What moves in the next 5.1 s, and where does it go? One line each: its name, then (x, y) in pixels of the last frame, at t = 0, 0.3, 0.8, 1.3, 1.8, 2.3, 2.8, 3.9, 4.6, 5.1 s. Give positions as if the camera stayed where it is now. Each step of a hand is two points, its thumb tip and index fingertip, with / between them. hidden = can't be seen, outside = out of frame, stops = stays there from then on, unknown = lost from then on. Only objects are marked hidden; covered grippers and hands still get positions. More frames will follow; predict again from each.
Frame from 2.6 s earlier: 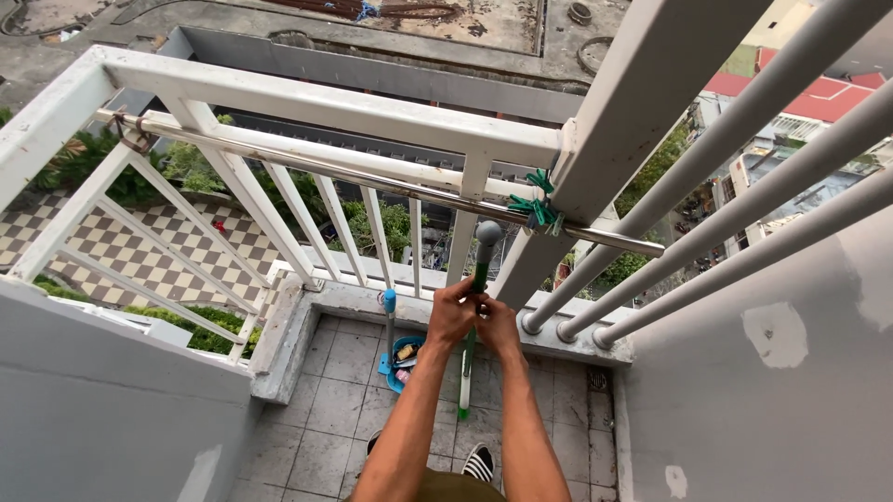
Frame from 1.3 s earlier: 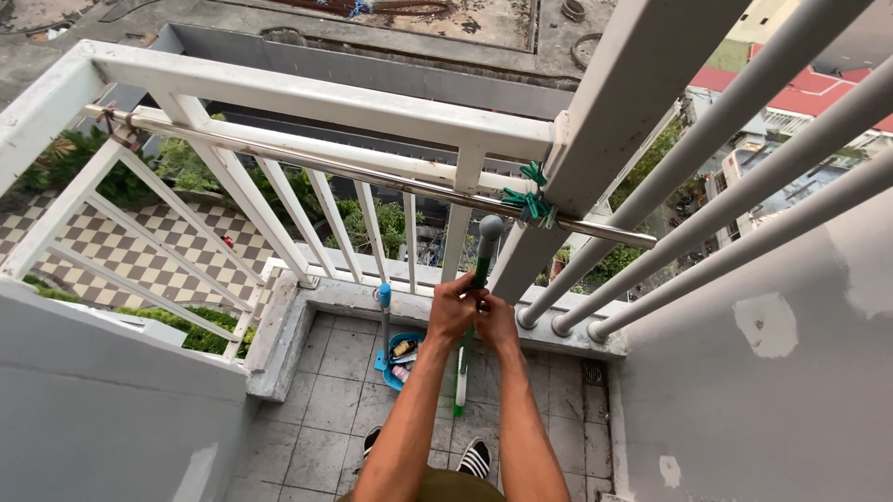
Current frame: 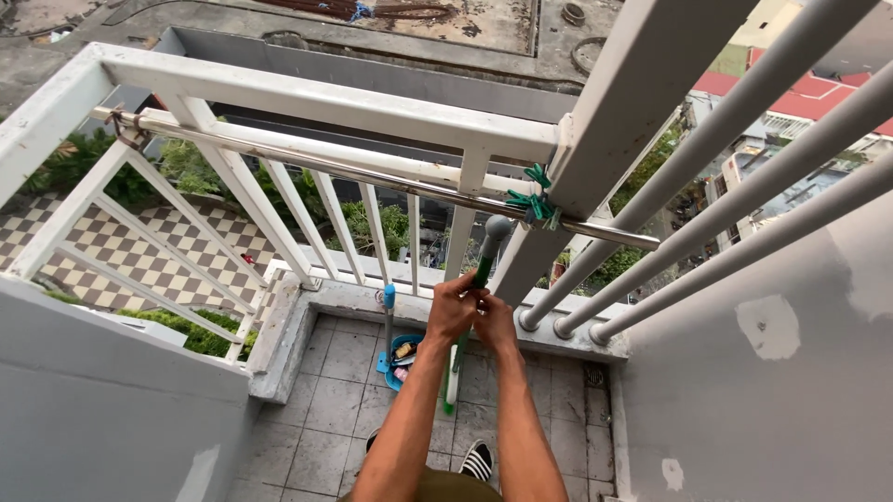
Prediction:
green broom with gray-tipped handle: (465, 332) (470, 331) (452, 332) (458, 325) (471, 332) (451, 331) (447, 333) (510, 333) (495, 346) (514, 348)
left hand: (476, 293)/(487, 267) (480, 292)/(486, 279) (458, 293)/(470, 268) (467, 290)/(478, 266) (477, 293)/(488, 272) (455, 291)/(467, 267) (458, 291)/(469, 268) (519, 299)/(529, 275) (505, 306)/(513, 283) (526, 310)/(534, 286)
right hand: (476, 309)/(471, 292) (475, 308)/(473, 293) (464, 312)/(459, 292) (469, 309)/(463, 291) (477, 310)/(475, 295) (459, 307)/(456, 292) (460, 309)/(455, 289) (514, 313)/(510, 295) (503, 318)/(501, 303) (518, 325)/(517, 306)

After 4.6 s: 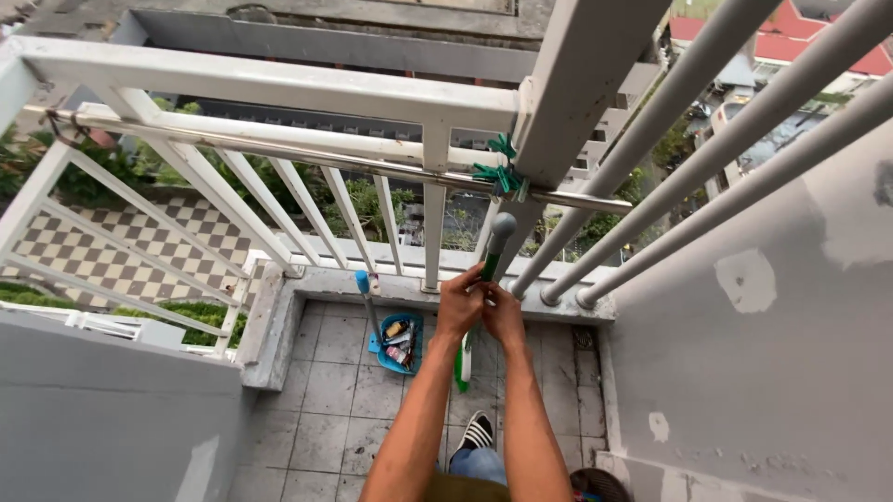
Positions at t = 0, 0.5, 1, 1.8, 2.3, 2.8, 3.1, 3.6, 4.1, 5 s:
green broom with gray-tipped handle: (474, 326) (494, 326) (520, 311) (505, 331) (510, 328) (567, 306) (582, 327) (588, 322) (565, 321) (584, 324)
left hand: (480, 284)/(487, 261) (503, 287)/(510, 263) (525, 289)/(529, 265) (513, 297)/(518, 280) (524, 294)/(526, 276) (586, 284)/(596, 264) (602, 289)/(610, 271) (587, 293)/(596, 276) (570, 286)/(580, 267) (592, 289)/(601, 273)
right hand: (482, 297)/(480, 282) (498, 304)/(497, 284) (516, 302)/(511, 285) (506, 308)/(504, 296) (509, 305)/(507, 292) (561, 301)/(560, 283) (580, 302)/(576, 288) (577, 306)/(573, 293) (563, 300)/(557, 284) (582, 302)/(575, 288)

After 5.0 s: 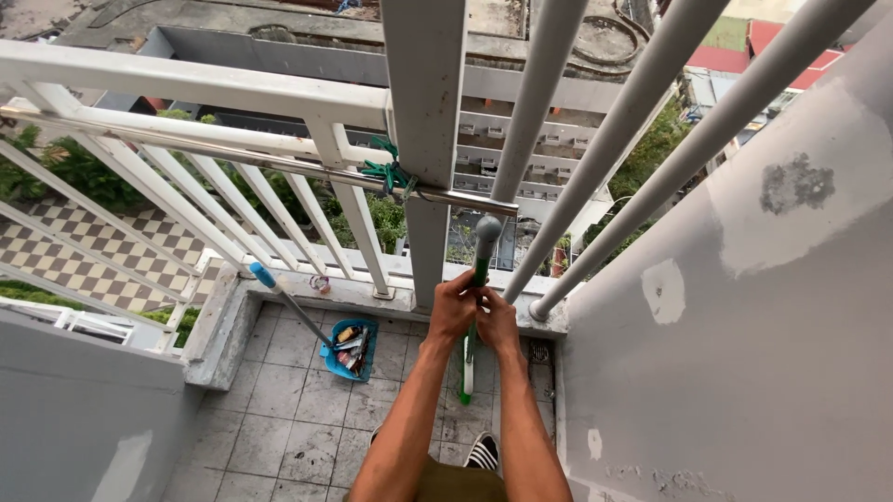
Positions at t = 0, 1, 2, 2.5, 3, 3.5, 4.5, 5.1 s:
green broom with gray-tipped handle: (473, 326) (459, 325) (445, 322) (464, 322) (466, 326) (454, 326) stops
left hand: (476, 290)/(485, 273) (471, 284)/(480, 267) (467, 276)/(463, 261) (475, 275)/(474, 264) (474, 280)/(472, 270) (477, 276)/(474, 265) (474, 272)/(471, 261) (481, 275)/(478, 265)
right hand: (479, 304)/(474, 290) (468, 295)/(466, 283) (449, 300)/(450, 281) (463, 298)/(462, 287) stops

